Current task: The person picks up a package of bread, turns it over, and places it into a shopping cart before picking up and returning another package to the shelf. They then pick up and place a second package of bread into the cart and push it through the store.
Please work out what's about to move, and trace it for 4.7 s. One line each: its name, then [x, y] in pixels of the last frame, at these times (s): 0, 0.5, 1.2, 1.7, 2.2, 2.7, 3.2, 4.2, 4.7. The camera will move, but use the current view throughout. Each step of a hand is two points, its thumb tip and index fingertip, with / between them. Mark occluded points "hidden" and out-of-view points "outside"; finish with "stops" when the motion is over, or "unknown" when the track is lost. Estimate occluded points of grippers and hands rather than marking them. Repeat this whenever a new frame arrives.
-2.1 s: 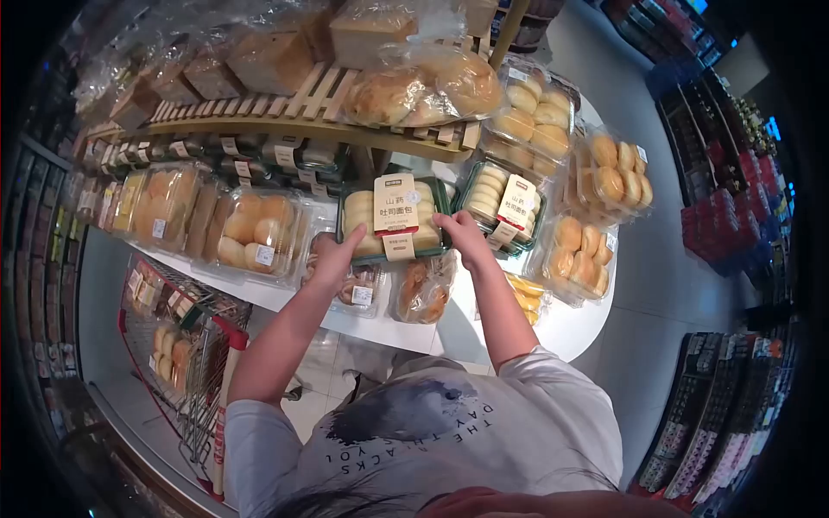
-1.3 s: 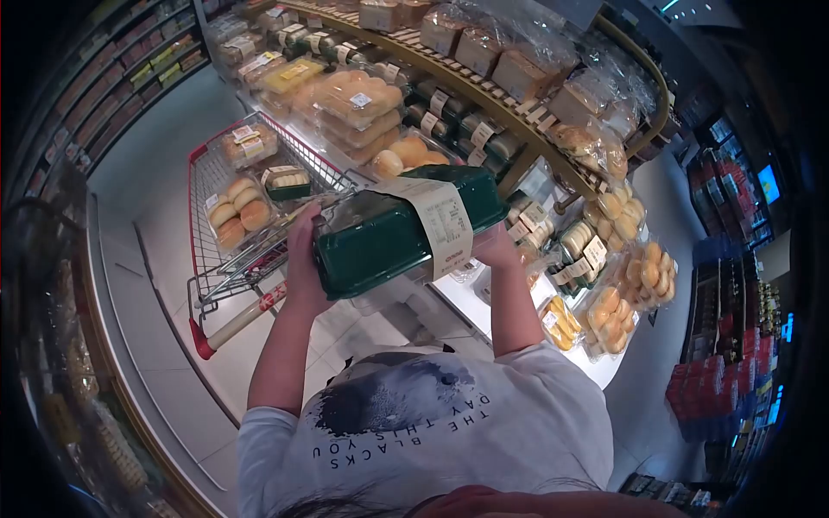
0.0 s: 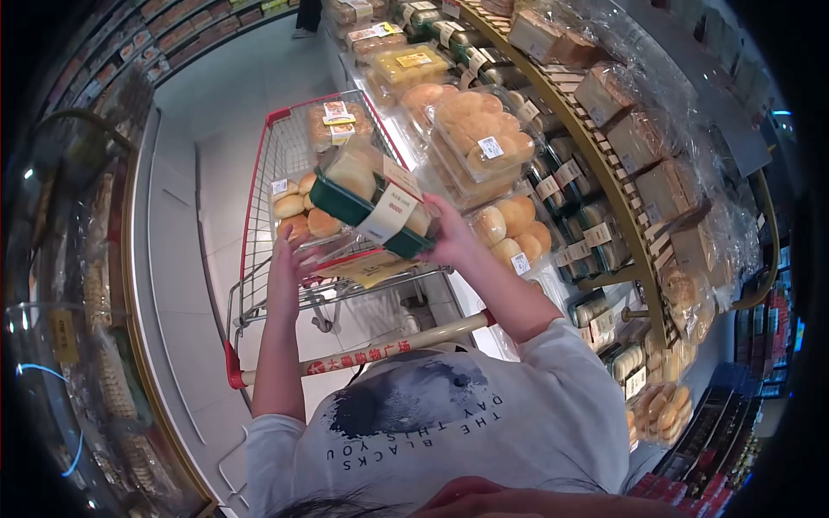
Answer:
green tray of sliced yam toast bread: [376, 201] [370, 177] [366, 170] [371, 179] stops
clear plastic box of round buns: [614, 433] [614, 433] [614, 433] [614, 433] [614, 433] [614, 421] [616, 431] [616, 473] [561, 484]
left hand: [283, 241]/[291, 227] [298, 250]/[303, 256] [325, 252]/[319, 250] [370, 294]/[371, 280] [521, 442]/[527, 435] [566, 444]/[569, 436] [593, 429]/[589, 423] [599, 461]/[605, 448] [512, 482]/[526, 462]
right hand: [424, 195]/[401, 208] [379, 169]/[369, 187] [387, 156]/[391, 163] [566, 405]/[562, 401] [587, 446]/[582, 444] [610, 444]/[597, 443] [605, 453]/[598, 450] [621, 512]/[627, 489] [593, 512]/[601, 484]

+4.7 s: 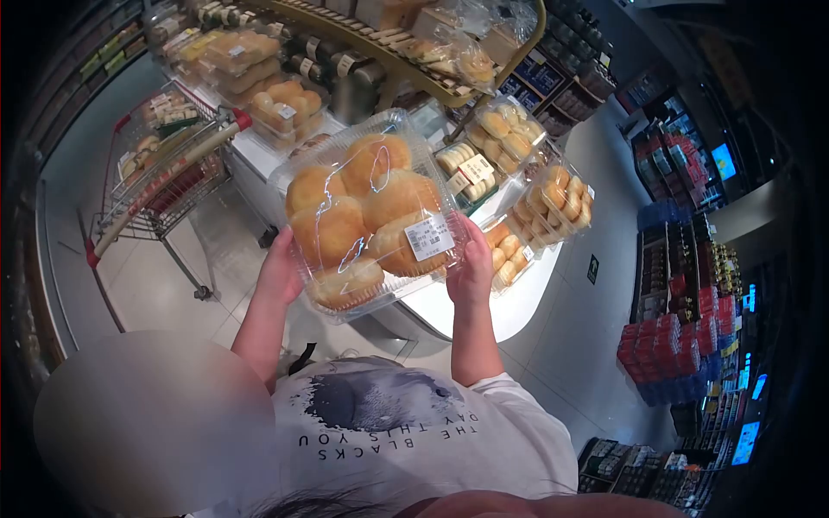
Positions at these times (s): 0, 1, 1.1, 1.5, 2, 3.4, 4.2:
clear plastic box of round buns: [367, 214] [121, 261] [104, 221] [123, 131] [117, 148] [406, 190] [406, 190]
wire shopping cart with red trim: [162, 158] [162, 158] [162, 158] [162, 158] [160, 158] [156, 164] [221, 233]
left hand: [287, 228]/[313, 218] [101, 316]/[67, 280] [98, 296]/[71, 252] [82, 165]/[92, 167] [102, 195]/[100, 205] [102, 215]/[94, 212] [132, 276]/[123, 273]
right hand: [470, 244]/[457, 213] [147, 231]/[151, 159] [151, 223]/[151, 162] [163, 90]/[163, 98] [131, 131]/[134, 132] [174, 160]/[177, 155] [233, 218]/[231, 216]

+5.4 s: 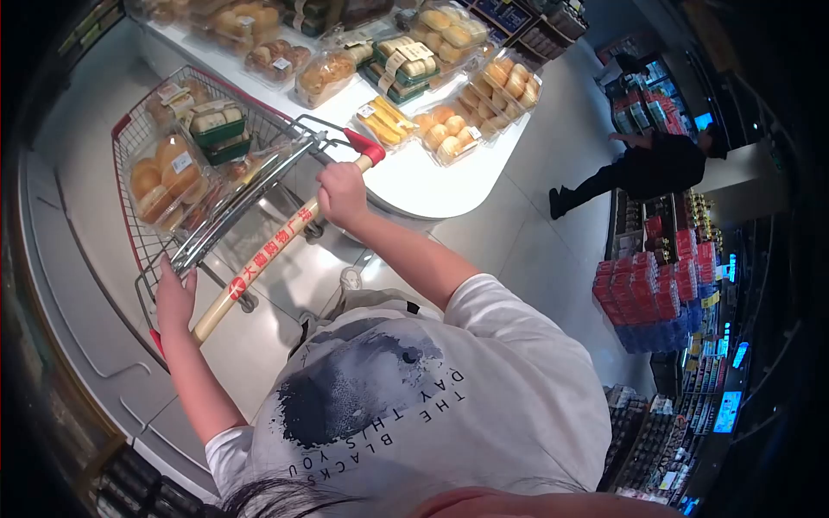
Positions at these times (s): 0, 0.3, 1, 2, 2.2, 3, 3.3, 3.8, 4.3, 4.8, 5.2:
clear plastic box of round buns: [447, 132] [447, 132] [447, 132] [455, 125] [458, 125] [463, 94] [464, 103] [444, 187] [413, 79] [332, 113] [296, 222]
wire shopping cart with red trim: [207, 175] [224, 194] [296, 203] [273, 185] [270, 184] [251, 202] [251, 202] [251, 202] [256, 193] [250, 200] [257, 212]
left hand: [189, 271]/[166, 255] [223, 311]/[194, 295] [492, 219]/[474, 206] [451, 151]/[445, 163] [447, 145]/[442, 160] [497, 134]/[467, 122] [524, 164]/[469, 150] [489, 259]/[446, 238] [414, 189]/[381, 183] [311, 264]/[302, 272] [299, 271]/[292, 289]
right hand: [322, 190]/[324, 185] [370, 230]/[372, 222] [510, 202]/[509, 202] [483, 127]/[476, 136] [489, 127]/[478, 134] [520, 101]/[496, 98] [535, 126]/[508, 107] [496, 194]/[481, 152] [470, 76]/[434, 84] [377, 100]/[361, 78] [341, 204]/[293, 176]

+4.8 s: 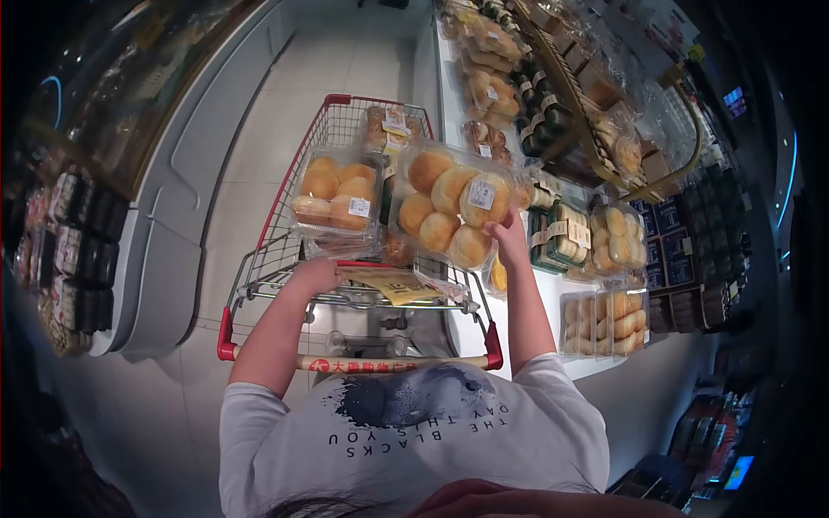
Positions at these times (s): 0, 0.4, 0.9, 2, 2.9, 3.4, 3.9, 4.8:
clear plastic box of round buns: [453, 205] [352, 236] [316, 243] [374, 289] stops
wire shopping cart with red trim: [363, 214] [358, 225] [356, 218] [357, 214] [364, 293] [334, 352] [336, 412] [323, 479]
left hand: [341, 279]/[331, 278] [327, 270]/[312, 275] [337, 273]/[319, 284] [355, 304]/[342, 299] [366, 441]/[356, 425] [330, 496]/[321, 480] outside outside
right hand: [488, 222]/[494, 200] [392, 257]/[386, 210] [322, 264]/[317, 224] [447, 329]/[446, 319] [441, 442]/[450, 424] [404, 513]/[409, 503] outside outside

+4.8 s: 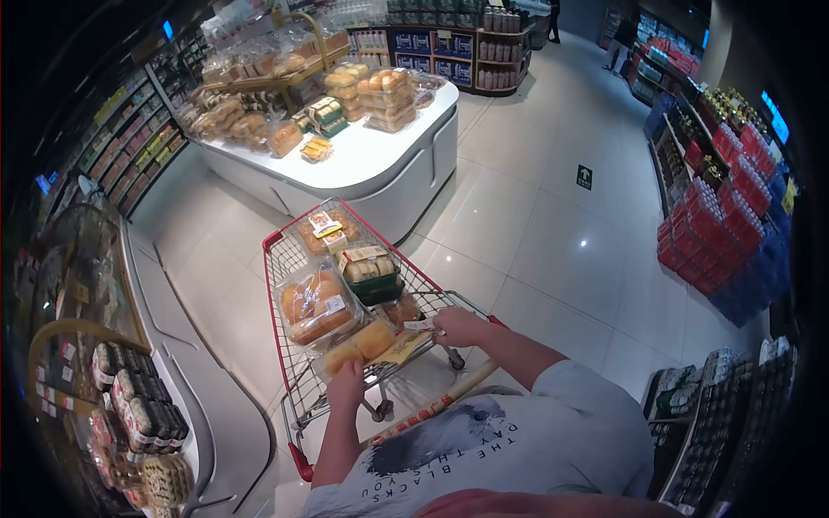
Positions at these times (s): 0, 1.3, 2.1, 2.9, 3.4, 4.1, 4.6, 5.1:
wire shopping cart with red trim: [352, 308] [514, 330] [538, 239] [548, 151] [550, 115] [524, 75] [524, 57] [518, 45]
left hand: [357, 365]/[354, 372] [512, 393]/[498, 400] [531, 294]/[518, 301] [538, 171]/[530, 177] [540, 133]/[533, 138] [528, 88]/[523, 94] [526, 66]/[521, 71] [524, 53]/[520, 57]
right hand: [436, 342]/[441, 329] [578, 378]/[577, 366] [584, 316]/[587, 304] [580, 204]/[581, 194] [580, 155]/[579, 149] [561, 106]/[562, 103] [555, 81]/[554, 78] [548, 63]/[548, 61]

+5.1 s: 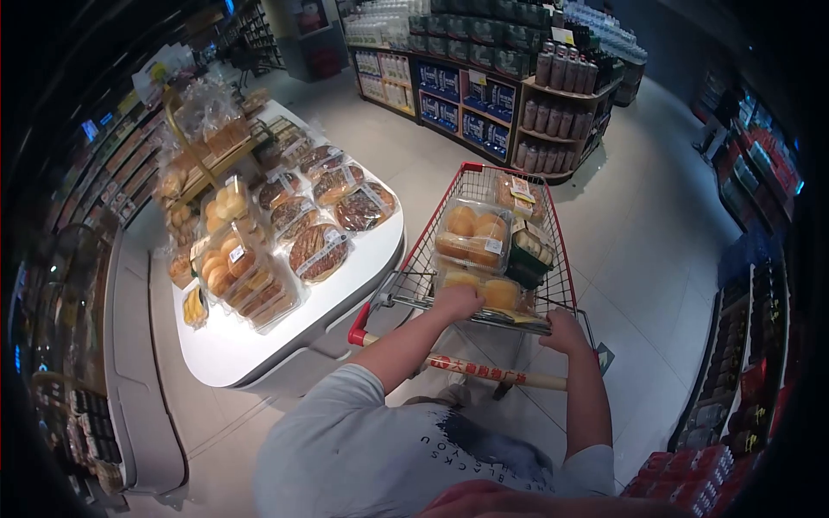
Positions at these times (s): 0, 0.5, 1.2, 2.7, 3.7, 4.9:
wire shopping cart with red trim: [490, 253] [487, 166] [495, 109] [422, 52] [373, 43] [343, 33]
left hand: [482, 298]/[472, 300] [493, 203]/[485, 211] [502, 132]/[494, 140] [432, 59]/[430, 66] [384, 46]/[383, 52] [352, 47]/[349, 47]
right hand: [541, 341]/[549, 325] [550, 231]/[552, 220] [545, 146]/[544, 140] [460, 61]/[457, 59] [408, 46]/[405, 45] [365, 34]/[362, 33]

